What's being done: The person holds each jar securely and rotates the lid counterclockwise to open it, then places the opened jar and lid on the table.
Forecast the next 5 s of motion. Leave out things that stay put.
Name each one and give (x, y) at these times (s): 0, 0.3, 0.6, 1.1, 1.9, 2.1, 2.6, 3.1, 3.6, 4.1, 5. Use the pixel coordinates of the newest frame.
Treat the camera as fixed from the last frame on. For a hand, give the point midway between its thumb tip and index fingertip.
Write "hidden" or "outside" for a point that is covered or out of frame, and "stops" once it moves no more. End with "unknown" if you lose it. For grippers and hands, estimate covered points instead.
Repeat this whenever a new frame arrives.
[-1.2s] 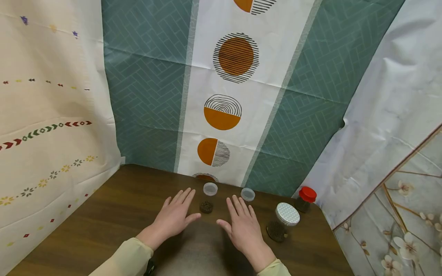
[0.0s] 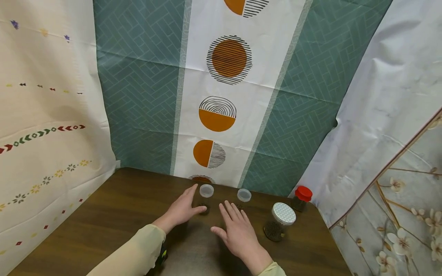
small clear jar with dark contents: (204, 201) (204, 201) (204, 201) (204, 201) (203, 205) (202, 208) (200, 214) (202, 219) (203, 222) (204, 225) (205, 227)
translucent round plastic lid: (207, 190) (207, 190) (207, 190) (206, 191) (205, 196) (205, 198) (204, 204) (207, 211) (210, 216) (212, 219) (215, 222)
left hand: (198, 196) (200, 195) (201, 195) (203, 197) (203, 203) (202, 206) (202, 212) (203, 219) (205, 223) (206, 225) (205, 228)

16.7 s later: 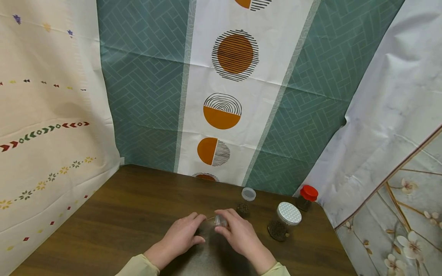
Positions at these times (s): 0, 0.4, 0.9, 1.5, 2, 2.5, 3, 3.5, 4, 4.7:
small clear jar with dark contents: (207, 226) (207, 226) (207, 226) (207, 226) (207, 227) (207, 226) (206, 226) (204, 224) (197, 221) (186, 213)
left hand: (203, 232) (203, 232) (203, 232) (204, 231) (203, 231) (203, 231) (202, 231) (201, 230) (194, 229) (184, 223)

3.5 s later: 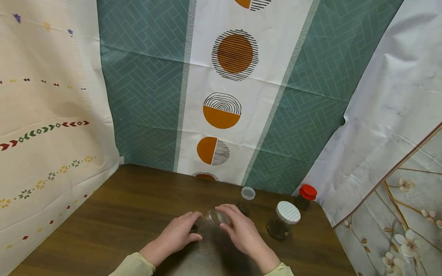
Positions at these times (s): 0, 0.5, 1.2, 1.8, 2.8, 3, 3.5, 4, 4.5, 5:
small clear jar with dark contents: (204, 223) (196, 220) (185, 213) (181, 208) (175, 200) (174, 199) (171, 196) (166, 192) (165, 192) (164, 188)
translucent round plastic lid: (222, 218) (223, 219) (222, 223) (216, 217) (202, 208) (198, 208) (190, 208) (186, 205) (184, 204) (184, 202)
left hand: (200, 229) (194, 228) (183, 222) (180, 216) (175, 208) (174, 206) (171, 202) (167, 199) (166, 198) (163, 197)
right hand: (215, 218) (215, 220) (214, 225) (209, 218) (197, 209) (193, 209) (186, 209) (183, 208) (181, 207) (181, 205)

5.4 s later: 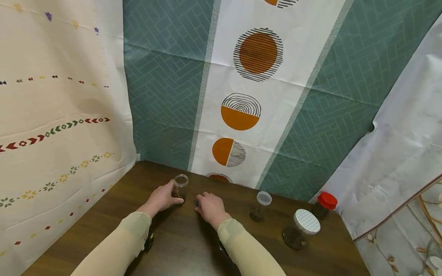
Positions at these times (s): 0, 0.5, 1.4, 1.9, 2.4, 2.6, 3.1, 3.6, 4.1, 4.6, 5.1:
left hand: (177, 197) (177, 197) (176, 189) (179, 184) (184, 189) (188, 193) (205, 204) unknown
right hand: (194, 206) (194, 206) (196, 208) (205, 209) (212, 213) (216, 215) (226, 221) (236, 223) (249, 221) (256, 214) (258, 210)

